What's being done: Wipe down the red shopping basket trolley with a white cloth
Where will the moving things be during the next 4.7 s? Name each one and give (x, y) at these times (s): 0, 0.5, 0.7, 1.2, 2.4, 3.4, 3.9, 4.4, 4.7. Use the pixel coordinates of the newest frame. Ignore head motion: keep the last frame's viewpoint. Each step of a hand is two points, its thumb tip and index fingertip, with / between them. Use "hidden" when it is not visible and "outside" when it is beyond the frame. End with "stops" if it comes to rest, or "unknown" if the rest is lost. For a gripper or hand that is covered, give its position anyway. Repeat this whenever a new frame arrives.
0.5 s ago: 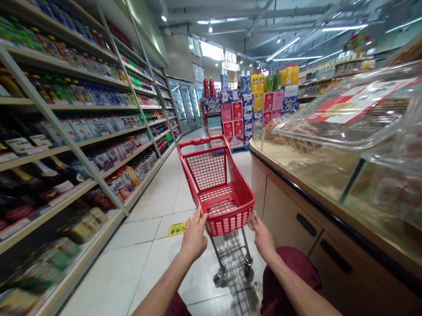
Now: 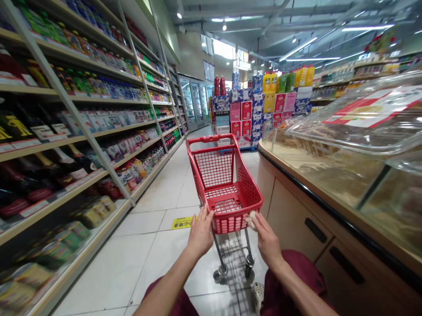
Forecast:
white cloth: (252, 219) (226, 225) (232, 222) (236, 209) (241, 206) (238, 208) (240, 208) (261, 203) (262, 208)
left hand: (205, 234)/(213, 211) (205, 234)/(213, 212) (207, 234)/(215, 212) (216, 236)/(218, 214) (222, 239)/(225, 214) (219, 231)/(221, 209) (221, 226)/(223, 212) (234, 217)/(233, 220) (232, 214)/(233, 203)
right hand: (258, 230)/(248, 217) (236, 235)/(224, 228) (238, 230)/(227, 222) (245, 215)/(236, 207) (249, 214)/(241, 206) (246, 217)/(236, 207) (249, 218)/(239, 208) (264, 207)/(259, 199) (266, 217)/(258, 206)

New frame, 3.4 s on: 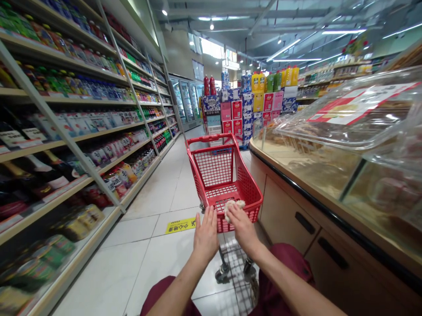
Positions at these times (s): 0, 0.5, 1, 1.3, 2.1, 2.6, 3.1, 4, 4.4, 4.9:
red shopping basket trolley: (222, 188) (223, 188) (222, 188) (220, 190) (215, 197) (210, 202) (206, 203) (206, 201) (206, 199) (209, 200)
white cloth: (232, 207) (234, 207) (254, 201) (255, 206) (255, 205) (246, 202) (229, 201) (239, 202) (224, 202) (192, 198)
left hand: (214, 233)/(216, 210) (216, 227)/(218, 213) (228, 217)/(227, 220) (226, 214)/(226, 203) (211, 210)/(214, 196) (209, 212)/(203, 194) (208, 218)/(205, 198) (236, 207)/(237, 198) (221, 209)/(224, 196) (184, 198)/(192, 192)
right hand: (241, 216)/(230, 207) (243, 217)/(233, 208) (258, 204)/(252, 197) (260, 214)/(251, 205) (265, 215)/(255, 204) (256, 210)/(247, 199) (250, 208)/(238, 198) (243, 203)/(245, 188) (240, 204)/(239, 189) (246, 205)/(242, 193)

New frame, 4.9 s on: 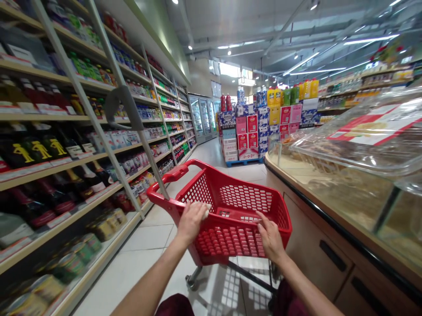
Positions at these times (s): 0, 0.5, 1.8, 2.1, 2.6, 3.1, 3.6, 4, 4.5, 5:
red shopping basket trolley: (222, 216) (221, 219) (222, 219) (222, 215) (221, 209) (220, 207) (221, 211) stops
white cloth: (205, 212) (208, 213) (201, 209) (220, 211) (231, 213) (238, 214) (200, 203) (186, 199) (190, 210) (222, 239)
left hand: (198, 212)/(206, 206) (196, 214)/(204, 208) (204, 216)/(211, 207) (217, 218)/(225, 209) (229, 218)/(236, 209) (240, 219)/(245, 212) (202, 211)/(209, 202) (190, 207)/(196, 199) (183, 222)/(191, 213) (218, 235)/(225, 228)
right hand: (260, 224)/(255, 211) (265, 222)/(260, 210) (271, 224)/(267, 214) (282, 224)/(277, 215) (285, 226)/(281, 212) (285, 225)/(283, 211) (264, 225)/(261, 214) stops

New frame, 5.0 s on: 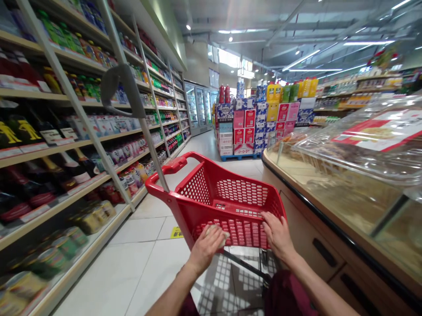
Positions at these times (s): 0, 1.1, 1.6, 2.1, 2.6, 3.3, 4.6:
red shopping basket trolley: (219, 208) (219, 201) (216, 201) (219, 201) stops
white cloth: (222, 237) (280, 220) (254, 216) (247, 211) (244, 208) (194, 192) (213, 197)
left hand: (218, 233)/(225, 226) (272, 240)/(279, 235) (245, 219)/(251, 211) (239, 214)/(245, 206) (234, 213)/(240, 205) (191, 200)/(198, 190) (208, 203)/(215, 194)
right hand: (265, 222)/(261, 212) (289, 217)/(279, 207) (279, 215)/(273, 204) (276, 219)/(273, 206) (262, 218)/(259, 205) (262, 218)/(257, 208) (264, 215)/(258, 207)

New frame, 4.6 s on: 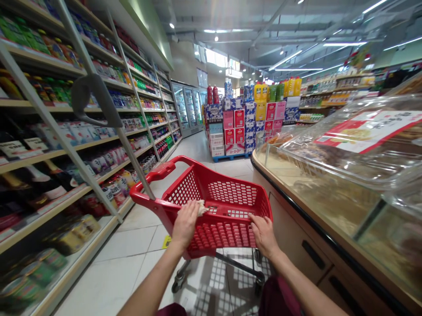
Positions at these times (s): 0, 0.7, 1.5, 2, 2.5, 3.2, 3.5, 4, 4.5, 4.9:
white cloth: (200, 208) (220, 217) (233, 218) (236, 210) (251, 208) (222, 211) (238, 207) (215, 207) (192, 204) (196, 201)
left hand: (195, 216)/(203, 204) (212, 219)/(212, 206) (212, 217)/(211, 218) (208, 215)/(206, 215) (205, 214)/(201, 216) (196, 217)/(201, 210) (199, 219)/(204, 208) (197, 222)/(198, 207) (159, 219)/(160, 202) (159, 222)/(166, 202)
right hand: (253, 223)/(247, 215) (221, 221)/(219, 209) (243, 224)/(236, 213) (246, 216)/(241, 207) (256, 214)/(247, 205) (238, 215)/(229, 204) (245, 212)/(237, 202) (227, 212)/(219, 202) (200, 209)/(196, 198) (204, 206)/(192, 197)

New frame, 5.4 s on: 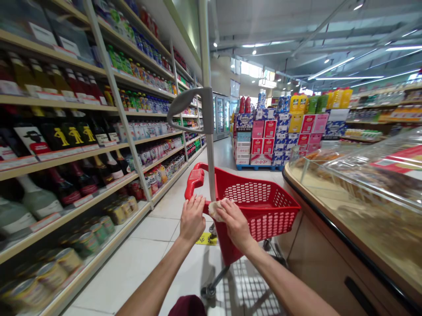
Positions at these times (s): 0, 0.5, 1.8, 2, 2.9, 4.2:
red shopping basket trolley: (241, 211) (239, 211) (240, 210) (241, 209) (233, 210) (233, 211)
white cloth: (215, 211) (206, 149) (216, 176) (223, 186) (232, 207) (232, 211)
left hand: (199, 216)/(206, 199) (199, 216)/(207, 199) (205, 218)/(211, 199) (206, 218)/(212, 199) (197, 215)/(202, 200) (197, 211)/(197, 202)
right hand: (226, 227)/(217, 221) (216, 166)/(205, 160) (226, 188)/(216, 182) (229, 200)/(220, 195) (243, 213)/(235, 203) (246, 216)/(237, 205)

